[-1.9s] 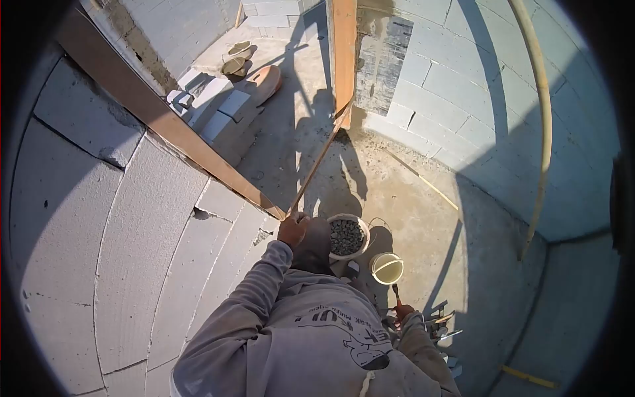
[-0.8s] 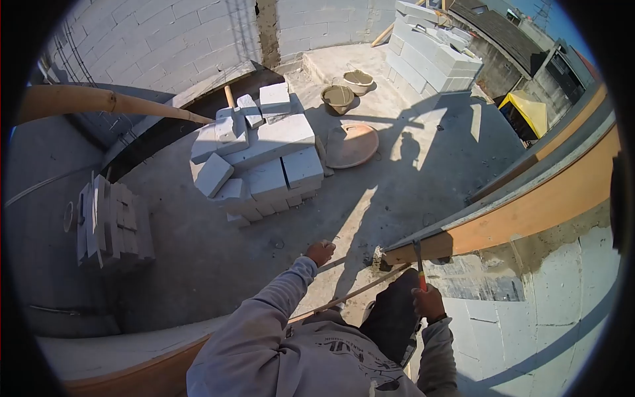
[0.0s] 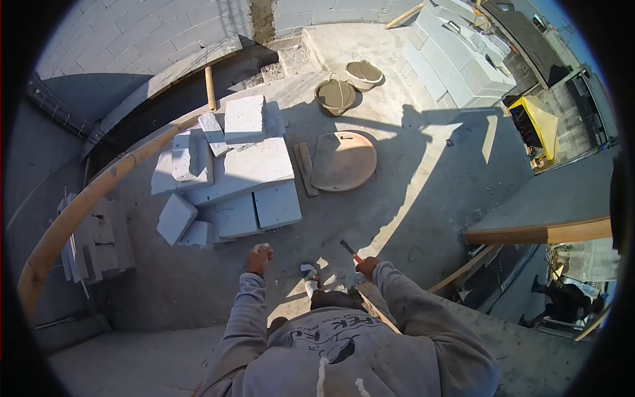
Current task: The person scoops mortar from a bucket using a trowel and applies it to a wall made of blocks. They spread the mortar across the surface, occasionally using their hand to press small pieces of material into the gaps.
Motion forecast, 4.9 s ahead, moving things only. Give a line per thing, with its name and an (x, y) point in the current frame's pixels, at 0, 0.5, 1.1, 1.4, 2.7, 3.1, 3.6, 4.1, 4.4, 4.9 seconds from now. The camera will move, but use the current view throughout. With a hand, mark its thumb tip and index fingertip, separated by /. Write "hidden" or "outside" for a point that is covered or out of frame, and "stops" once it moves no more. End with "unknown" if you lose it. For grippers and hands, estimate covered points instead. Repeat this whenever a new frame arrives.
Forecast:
hammer with red-orange handle: (353, 254) (346, 206) (272, 152) (272, 152) (272, 152) (272, 152) (272, 152) (272, 152) hidden hidden
steel trowel with pale handle: hidden hidden (494, 63) (494, 63) (494, 75) (483, 58) (419, 44) (396, 31) (382, 18) (330, 14)
white bucket of mortar: (364, 75) (364, 75) (364, 75) (364, 75) (364, 75) (364, 75) (363, 72) (360, 70) (341, 56) (282, 68)
left hand: (267, 247)/(269, 247) (328, 222)/(328, 226) (340, 124)/(338, 130) (359, 120)/(360, 125) (435, 60)/(432, 65) (399, 66)/(395, 71) (358, 54)/(348, 57) (365, 49)/(364, 56) (342, 36)/(343, 42) (285, 48)/(289, 55)
right hand: (357, 273)/(361, 269) (356, 210)/(362, 208) (432, 147)/(437, 155) (457, 131)/(459, 138) (499, 74)/(499, 72) (491, 58)/(491, 58) (427, 41)/(429, 42) (402, 27)/(403, 29) (390, 15)/(390, 16) (338, 8)/(336, 8)

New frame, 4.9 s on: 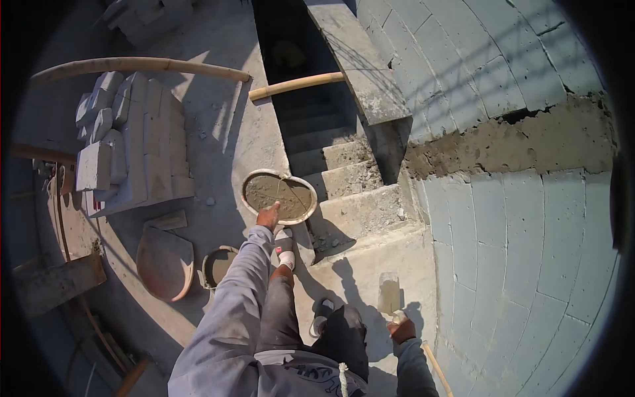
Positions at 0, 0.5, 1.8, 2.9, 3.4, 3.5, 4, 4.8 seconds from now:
steel trowel with pale handle: (391, 300) (361, 218) (287, 165) (422, 196) (513, 143) (512, 145) (526, 139) (461, 148)
white bucket of mortar: (279, 197) (263, 169) stops
left hand: (279, 207)/(274, 213) (244, 165)/(252, 171) (230, 210)/(215, 213) (297, 148)/(293, 151) (313, 169)/(312, 172) (305, 172)/(305, 176) (328, 168)/(331, 174) (302, 163)/(301, 165)
right hand: (390, 324)/(396, 317) (373, 234)/(376, 222) (297, 169)/(300, 161) (447, 208)/(447, 197) (523, 151)/(520, 155) (520, 154)/(518, 158) (530, 158)/(538, 161) (476, 161)/(477, 164)

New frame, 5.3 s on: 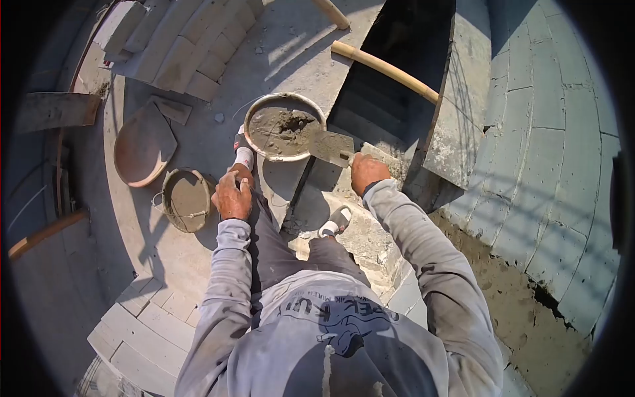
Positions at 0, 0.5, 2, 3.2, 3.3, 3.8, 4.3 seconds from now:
steel trowel with pale handle: (337, 151) (292, 122) (346, 175) (521, 320) (520, 319) (510, 327) (509, 320)
left hand: (246, 182)/(237, 174) (219, 156)/(210, 157) (264, 146)/(256, 148) (539, 273)/(542, 273) (537, 267)/(539, 267) (517, 249)/(521, 253) (528, 273)/(532, 276)
right hand: (360, 170)/(363, 165) (302, 135)/(307, 132) (357, 205)/(368, 191) (509, 337)/(511, 342) (506, 337)/(510, 342) (508, 351)/(503, 348) (500, 344)/(494, 346)

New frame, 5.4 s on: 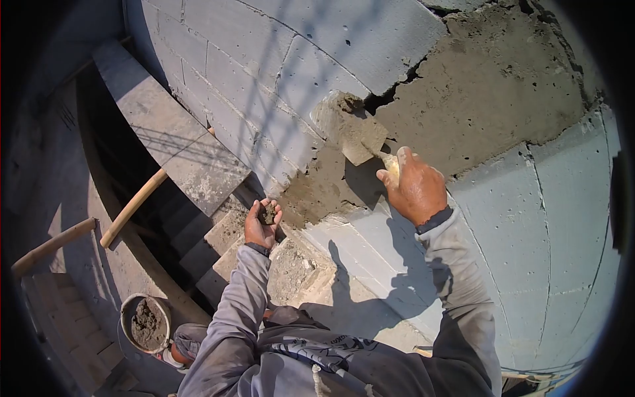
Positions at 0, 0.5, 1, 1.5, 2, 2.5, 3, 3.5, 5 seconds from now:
steel trowel with pale handle: (365, 142) (368, 167) (346, 226) (326, 223) (372, 183) (278, 264) (133, 304) (139, 320) (377, 186)
left hand: (255, 201)/(266, 201) (236, 223)/(246, 223) (267, 163)/(282, 161) (298, 187)/(296, 191) (170, 240)/(187, 233) (163, 299)/(168, 295) (153, 370)/(156, 365) (152, 364)/(150, 361) (195, 296)/(198, 296)
right hand: (384, 175)/(403, 162) (385, 199)/(386, 203) (367, 248)/(370, 246) (349, 246)/(359, 223) (386, 207)/(382, 217) (299, 272)/(309, 261) (145, 301)/(145, 295) (146, 320)/(147, 311) (404, 206)/(403, 213)

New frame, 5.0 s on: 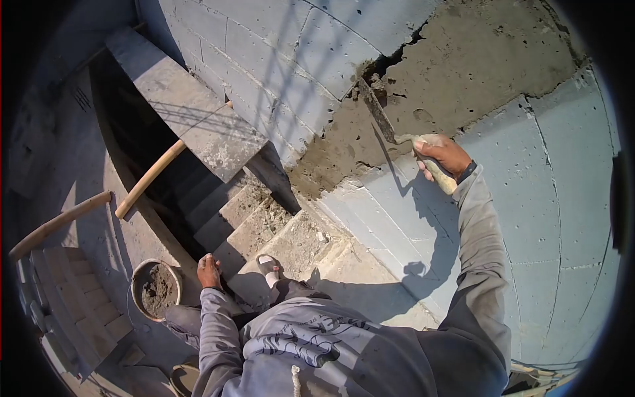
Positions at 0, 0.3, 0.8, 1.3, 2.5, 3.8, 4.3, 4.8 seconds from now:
steel trowel with pale handle: (388, 130) (365, 144) (326, 134) (157, 277) (165, 287) (264, 252) (397, 126) (379, 146)
left hand: (208, 254)/(211, 255) (202, 265)/(206, 268) (201, 268)/(204, 268) (161, 345)/(159, 346) (149, 348)/(149, 349) (146, 253)/(157, 238) (308, 99)/(312, 91) (332, 95)/(330, 87)
right hand: (414, 148)/(414, 158) (379, 155)/(392, 152) (346, 160)/(357, 146) (168, 273)/(168, 267) (176, 286)/(173, 275) (299, 275)/(301, 251) (426, 140)/(429, 152) (409, 170)/(418, 171)

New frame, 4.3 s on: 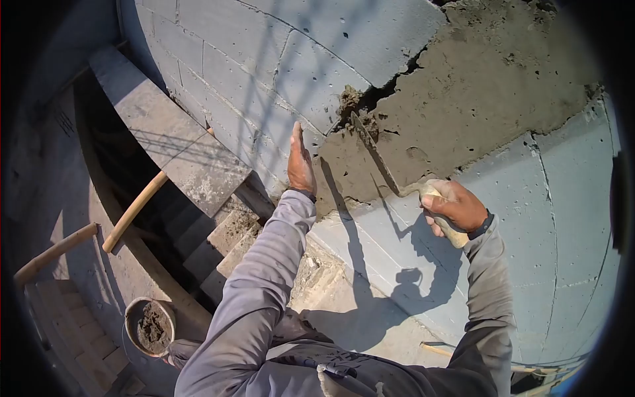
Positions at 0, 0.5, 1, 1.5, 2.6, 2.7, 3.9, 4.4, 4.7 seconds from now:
steel trowel with pale handle: (390, 179) (369, 190) (355, 172) (362, 130) (349, 185) (349, 180) (350, 126) (348, 121) (351, 133)
left hand: (289, 142)/(294, 129) (315, 134)/(313, 122) (318, 126)/(320, 116) (204, 195)/(217, 184) (233, 224)/(246, 221) (257, 192)/(269, 188) (319, 122)/(340, 129) (324, 119)/(337, 133) (330, 123)/(340, 134)
right hand: (422, 197)/(424, 206) (401, 217)/(411, 214) (368, 200)/(378, 191) (390, 156)/(408, 153) (381, 199)/(389, 207) (374, 202)/(381, 207) (353, 139)/(341, 153) (357, 139)/(342, 152) (356, 162)/(344, 173)

